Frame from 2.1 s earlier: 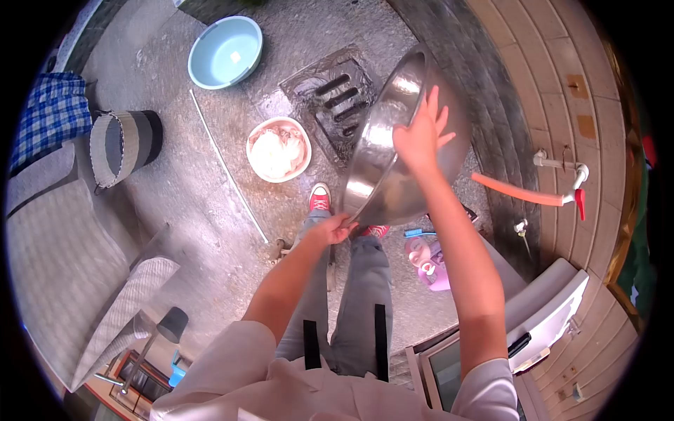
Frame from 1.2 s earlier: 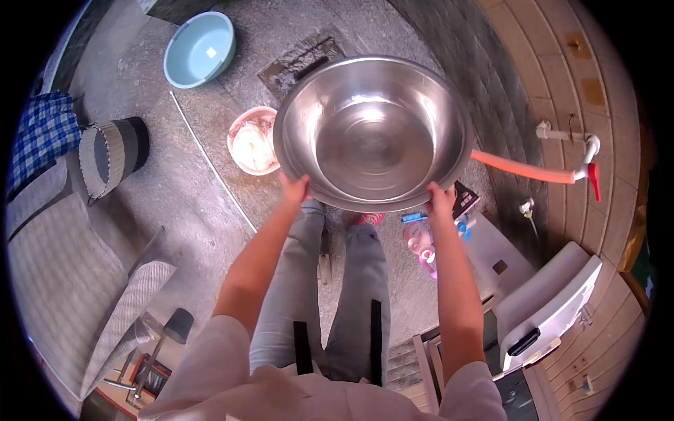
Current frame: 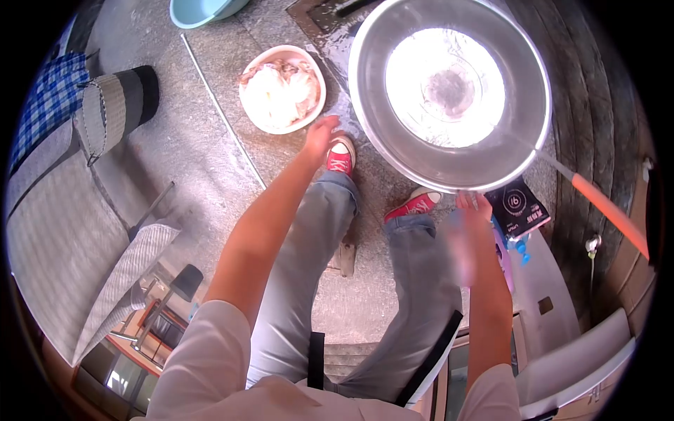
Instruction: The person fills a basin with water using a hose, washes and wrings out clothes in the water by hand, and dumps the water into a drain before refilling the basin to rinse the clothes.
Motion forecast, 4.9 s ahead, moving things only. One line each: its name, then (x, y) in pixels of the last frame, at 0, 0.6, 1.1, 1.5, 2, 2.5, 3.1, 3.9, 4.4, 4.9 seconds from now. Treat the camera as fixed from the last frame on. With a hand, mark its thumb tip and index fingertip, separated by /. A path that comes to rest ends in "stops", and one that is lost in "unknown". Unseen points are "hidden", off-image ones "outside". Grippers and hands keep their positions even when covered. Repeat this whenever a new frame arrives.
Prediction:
sheer peach embroidered garment: (280, 93) (285, 93) (248, 99) (549, 261) hidden hidden hidden hidden hidden hidden
left hand: (336, 121)/(337, 118) (287, 85)/(262, 88) (219, 133)/(229, 115) unknown
right hand: (478, 195)/(474, 189) (379, 145)/(375, 141) (351, 144)/(355, 144) (591, 273)/(542, 234) unknown

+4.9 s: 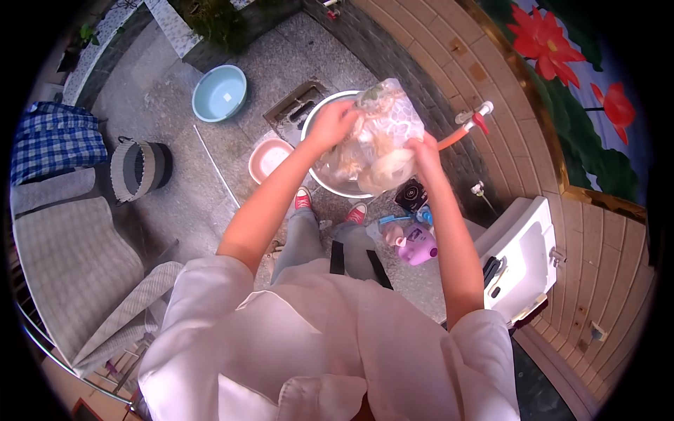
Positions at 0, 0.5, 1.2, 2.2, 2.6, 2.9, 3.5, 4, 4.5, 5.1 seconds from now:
sheer peach embroidered garment: (377, 139) (359, 108) (385, 132) (365, 150) (390, 142) (391, 146) (375, 146) (379, 121) (356, 142) (356, 142)
left hand: (363, 120)/(362, 113) (371, 57)/(377, 56) (373, 142)/(379, 107) (384, 159)/(396, 145) (344, 149)/(339, 144) (379, 137)/(380, 131) (350, 144)/(341, 132) (369, 118)/(363, 110) (317, 183)/(315, 183) (309, 183)/(311, 182)
right hand: (409, 147)/(404, 132) (401, 137)/(400, 128) (433, 114)/(424, 106) (402, 154)/(399, 143) (426, 130)/(433, 136) (431, 147)/(439, 138) (444, 164)/(444, 144) (446, 144)/(449, 119) (395, 204)/(392, 198) (400, 209)/(396, 205)

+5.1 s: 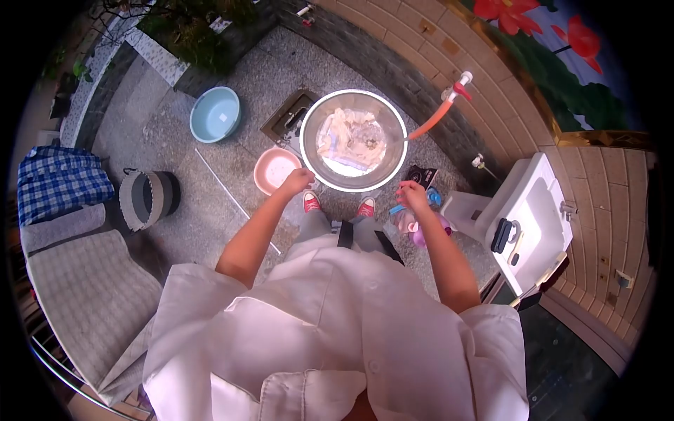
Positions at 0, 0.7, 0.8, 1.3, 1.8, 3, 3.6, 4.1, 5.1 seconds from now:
left hand: (312, 176)/(314, 175) (306, 175)/(307, 178) (306, 176)/(307, 178) (321, 172)/(322, 176) (353, 164)/(353, 167) (330, 187)/(332, 188) (324, 189)/(326, 191) (321, 190)/(323, 195) (314, 196)/(316, 200)
right hand: (403, 186)/(398, 184) (417, 176)/(412, 174) (424, 169)/(419, 167) (466, 104)/(468, 101) (471, 97)/(470, 92) (464, 90)/(451, 92) (462, 100)/(450, 104) (436, 155)/(433, 158) (409, 187)/(405, 186)

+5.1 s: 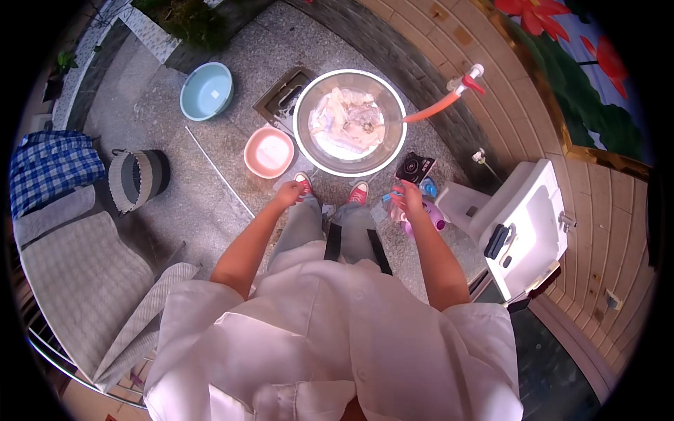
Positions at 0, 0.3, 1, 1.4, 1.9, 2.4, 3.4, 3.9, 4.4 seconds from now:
left hand: (303, 186)/(304, 189) (301, 187)/(302, 187) (337, 142)/(336, 126) (349, 119)/(346, 105) (344, 127)/(335, 115) (329, 151)/(337, 144) (320, 120)/(317, 115) (341, 74)/(344, 68) (350, 99)/(347, 93)
right hand: (404, 182)/(400, 180) (397, 184)/(394, 182) (356, 152)/(362, 142) (351, 125)/(356, 116) (357, 135)/(362, 125) (350, 155)/(348, 146) (370, 128)/(371, 125) (389, 86)/(388, 85) (370, 92)/(374, 90)

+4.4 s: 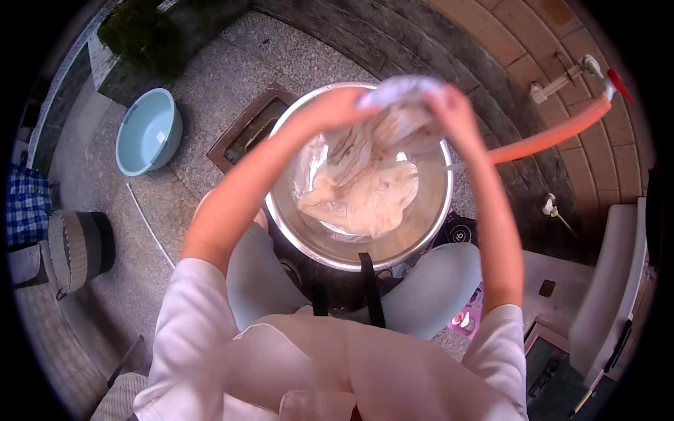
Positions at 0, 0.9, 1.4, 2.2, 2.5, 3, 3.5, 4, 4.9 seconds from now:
sheer peach embroidered garment: (372, 153) (353, 173) (355, 182) (359, 179) (360, 178) (353, 169) (352, 167) (360, 175) (358, 175)
left hand: (383, 112)/(370, 102) (345, 191)/(340, 177) (316, 153)/(310, 138) unknown
right hand: (425, 96)/(428, 96) (363, 192)/(361, 179) (406, 174)/(417, 161) unknown

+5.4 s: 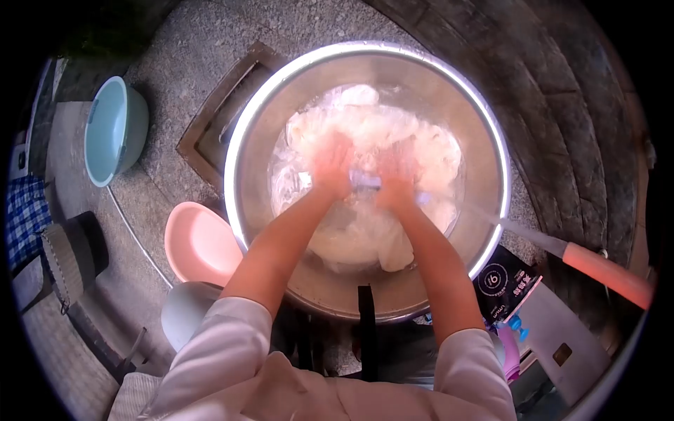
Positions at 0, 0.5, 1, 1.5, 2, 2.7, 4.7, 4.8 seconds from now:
sheer peach embroidered garment: (365, 174) (367, 175) (365, 215) hidden (450, 408) (365, 174) hidden hidden
left hand: (346, 179)/(348, 145) (348, 182)/(346, 159) (342, 168)/(341, 161) unknown
right hand: (375, 192)/(381, 157) (373, 190)/(381, 157) (423, 192)/(412, 169) unknown

